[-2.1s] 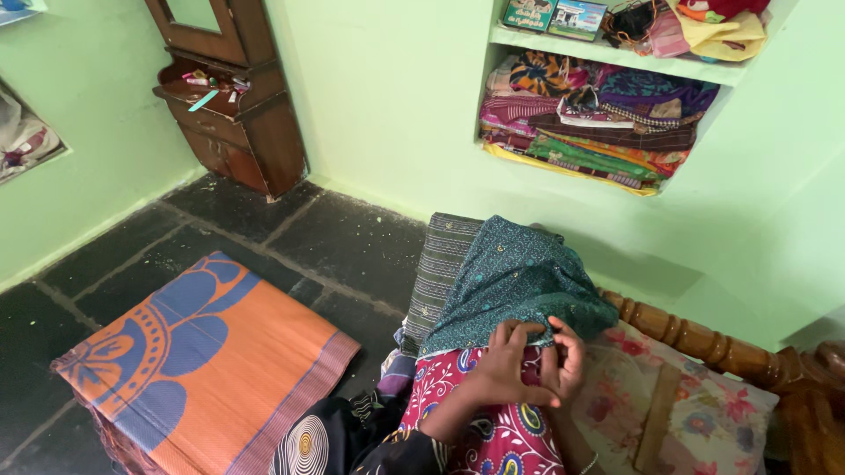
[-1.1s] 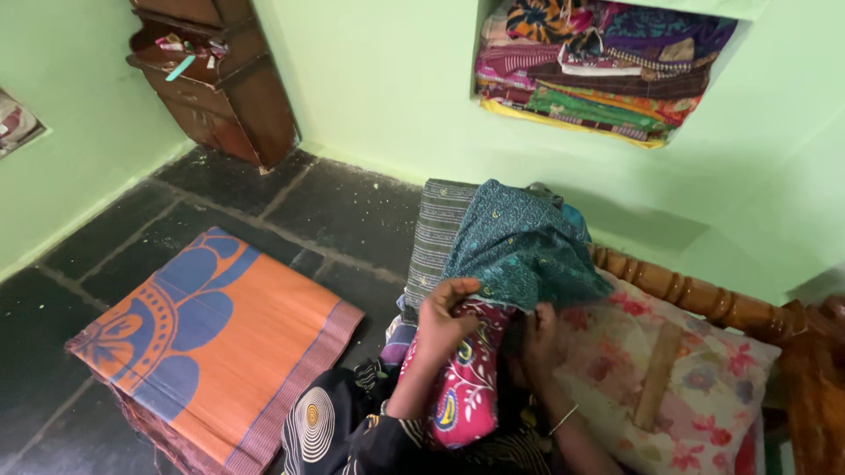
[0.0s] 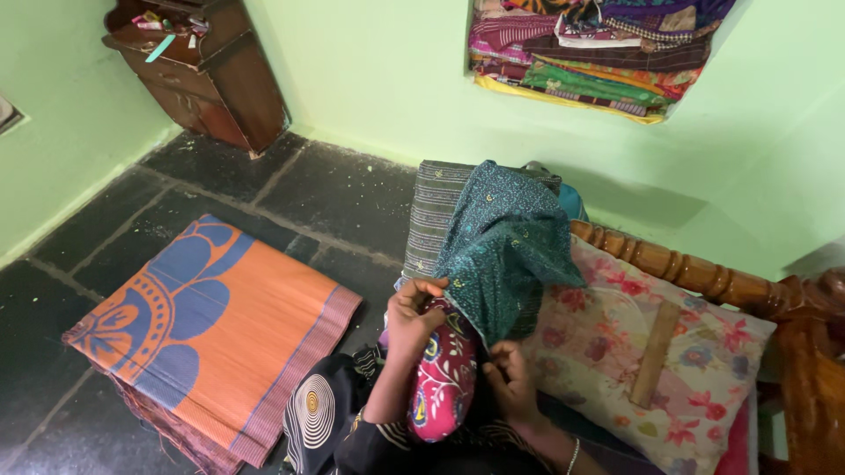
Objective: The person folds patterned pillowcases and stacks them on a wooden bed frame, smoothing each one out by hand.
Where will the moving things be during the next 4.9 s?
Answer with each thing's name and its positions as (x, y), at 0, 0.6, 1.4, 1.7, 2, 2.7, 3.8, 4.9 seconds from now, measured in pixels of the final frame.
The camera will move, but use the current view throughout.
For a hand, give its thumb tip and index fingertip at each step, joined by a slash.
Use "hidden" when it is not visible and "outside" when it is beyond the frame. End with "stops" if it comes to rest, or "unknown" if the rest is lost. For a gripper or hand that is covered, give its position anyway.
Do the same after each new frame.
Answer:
teal patterned pillowcase: (506, 245) (504, 255) (505, 250) (494, 256) (491, 262) (487, 260) (472, 247) (471, 269)
maroon paisley pillow: (446, 363) (501, 381) (487, 373) (486, 380) (479, 385) (475, 383) (473, 367) (470, 388)
left hand: (440, 313)/(437, 296) (446, 316)/(453, 301) (411, 299)/(414, 297) (392, 298)/(387, 298) (396, 336)/(392, 333) (394, 314)/(394, 315) (386, 313)/(386, 306) (372, 354)/(363, 339)
right hand: (484, 362)/(491, 351) (571, 352)/(576, 339) (549, 347)/(579, 319) (572, 367)/(595, 333) (554, 372)/(557, 347) (543, 216)/(546, 214) (519, 330)/(531, 306) (546, 349)/(559, 327)

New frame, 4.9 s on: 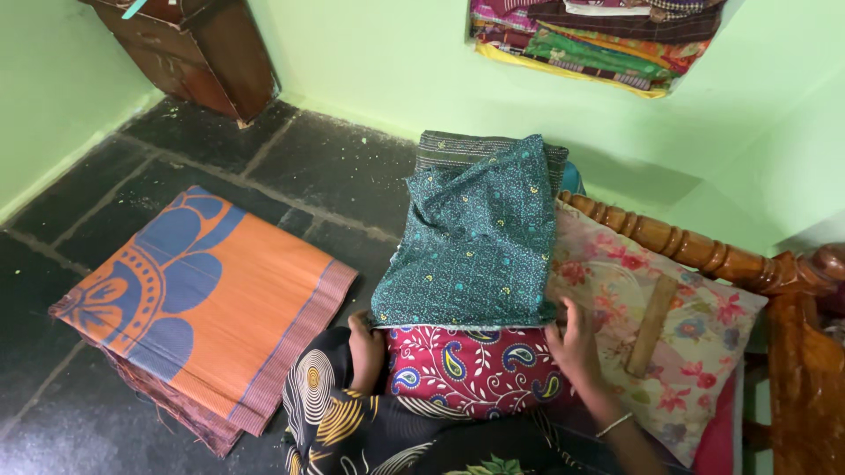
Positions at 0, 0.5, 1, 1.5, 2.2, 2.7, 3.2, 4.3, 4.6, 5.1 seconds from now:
teal patterned pillowcase: (475, 244) (477, 237) (476, 193) (487, 139) (491, 243) (491, 329) (487, 332) (454, 309) (408, 199) (439, 254)
maroon paisley pillow: (473, 362) (477, 352) (476, 278) (494, 191) (491, 141) (499, 233) (488, 237) (534, 257) (538, 252) (483, 355)
left hand: (373, 328)/(365, 313) (392, 322)/(390, 317) (368, 277)/(380, 274) (355, 164)/(365, 171) (378, 210)/(386, 216) (405, 251)/(410, 261) (404, 252)/(408, 262) (425, 148)/(427, 143) (507, 182)/(513, 177) (517, 285)/(522, 276)
right hand: (549, 323)/(563, 302) (534, 337)/(515, 338) (515, 267)/(494, 267) (547, 175)/(529, 168) (595, 177)/(582, 175) (542, 292)/(547, 302) (460, 204)/(482, 159) (563, 244)/(574, 212) (556, 244)/(572, 232) (536, 364)/(526, 336)

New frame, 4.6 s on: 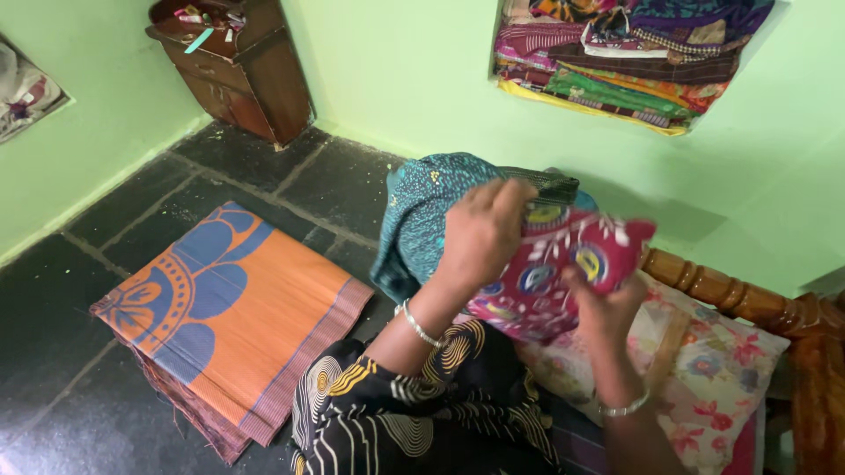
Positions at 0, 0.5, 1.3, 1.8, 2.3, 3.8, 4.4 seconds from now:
teal patterned pillowcase: (428, 214) (457, 271) (469, 267) (471, 269) (488, 300) (474, 257) (500, 266)
maroon paisley pillow: (548, 270) (494, 372) (504, 361) (511, 363) (501, 400) (481, 394) (509, 405)
left hand: (518, 203)/(523, 198) (529, 304)/(534, 295) (520, 301)/(517, 297) (490, 292)/(498, 282) (462, 370)/(474, 356) (498, 367)/(505, 352) (553, 365)/(560, 356)
right hand: (567, 265)/(583, 255) (547, 387)/(539, 358) (561, 314)/(569, 305) (571, 314)/(575, 313) (570, 364)/(570, 362) (530, 174)/(524, 164) (575, 295)/(571, 291)

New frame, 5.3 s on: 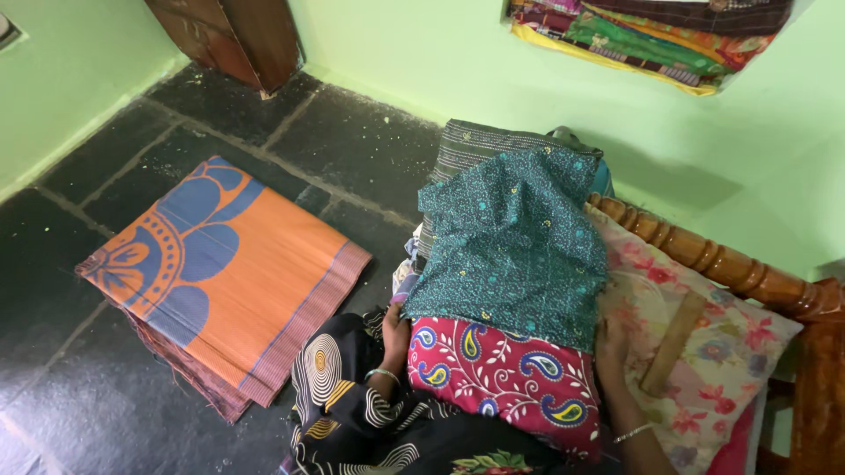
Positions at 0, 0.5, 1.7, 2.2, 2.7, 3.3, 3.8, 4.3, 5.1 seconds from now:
teal patterned pillowcase: (512, 248) (517, 254) (511, 232) (497, 245) (496, 257) (492, 249) (492, 252) (493, 288) (489, 296)
maroon paisley pillow: (504, 369) (513, 378) (512, 341) (491, 354) (486, 377) (499, 375) (465, 384) (462, 417) (467, 402)
left hand: (409, 315)/(413, 300) (434, 323)/(432, 325) (397, 296)/(400, 295) (400, 320)/(397, 315) (378, 342)/(382, 334) (533, 322)/(535, 300) (459, 308)/(472, 300) (461, 362)/(481, 362) (505, 447)/(518, 378)
right hand: (598, 309)/(599, 314) (576, 358)/(597, 335) (619, 313)/(614, 319) (555, 354)/(553, 358) (529, 386)/(529, 389) (542, 346)/(545, 346) (518, 359)/(516, 355) (527, 416)/(529, 419) (559, 393)/(549, 378)

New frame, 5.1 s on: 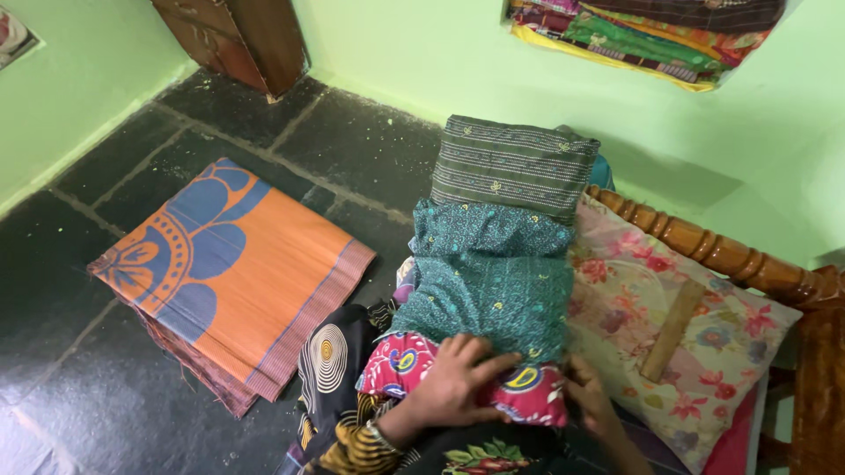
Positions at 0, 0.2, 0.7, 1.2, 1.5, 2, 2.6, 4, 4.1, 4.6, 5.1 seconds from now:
teal patterned pillowcase: (488, 281) (488, 278) (490, 275) (489, 263) (486, 215) (501, 287) (491, 294) (522, 304) (527, 300) (530, 284) (512, 297)
maroon paisley pillow: (469, 383) (467, 371) (499, 370) (487, 343) (528, 251) (563, 238) (554, 243) (567, 249) (565, 248) (556, 216) (532, 219)
left hand: (504, 420)/(516, 354) (527, 404)/(540, 347) (451, 346)/(439, 308) (393, 327)/(393, 325) (402, 242)/(405, 244) (486, 191)/(484, 185) (468, 203)/(467, 196) (478, 275)/(473, 266) (477, 278)/(472, 269) (434, 248)/(428, 249) (388, 226)/(389, 228)
right hand: (558, 376)/(548, 363) (580, 387)/(568, 352) (540, 379)/(565, 348) (546, 337)/(559, 319) (634, 219)/(634, 215) (647, 240)/(659, 225) (565, 294)/(565, 283) (587, 300)/(595, 280) (609, 301)/(611, 274) (683, 232)/(673, 227) (652, 229)/(649, 227)

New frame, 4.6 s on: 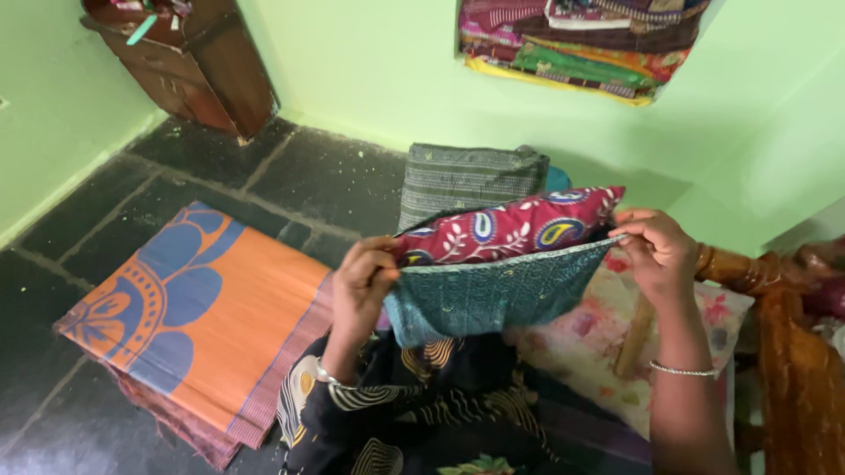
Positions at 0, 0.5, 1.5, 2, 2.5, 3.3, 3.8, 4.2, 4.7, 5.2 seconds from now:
teal patterned pillowcase: (491, 296) (476, 309) (469, 244) (485, 301) (485, 318) (486, 338) (497, 326) (504, 298) (482, 262) (492, 262)
maroon paisley pillow: (508, 230) (487, 234) (506, 326) (515, 366) (524, 402) (528, 397) (530, 394) (542, 255) (494, 222) hidden
left hand: (397, 269)/(391, 271) (353, 253)/(354, 254) (350, 138)/(350, 140) (439, 387)/(438, 387) (448, 403)/(448, 370) (425, 384)/(411, 359) (424, 372)/(424, 375) (380, 259)/(387, 277) (310, 196)/(325, 232) (315, 169)/(327, 204)
right hand: (624, 234)/(614, 230) (595, 233)/(592, 232) (588, 136)/(587, 140) (606, 374)/(599, 371) (574, 394)/(581, 363) (593, 387)/(588, 378) (591, 372)/(605, 314) (640, 257)/(646, 246) (660, 189)/(671, 179) (687, 181)/(697, 194)

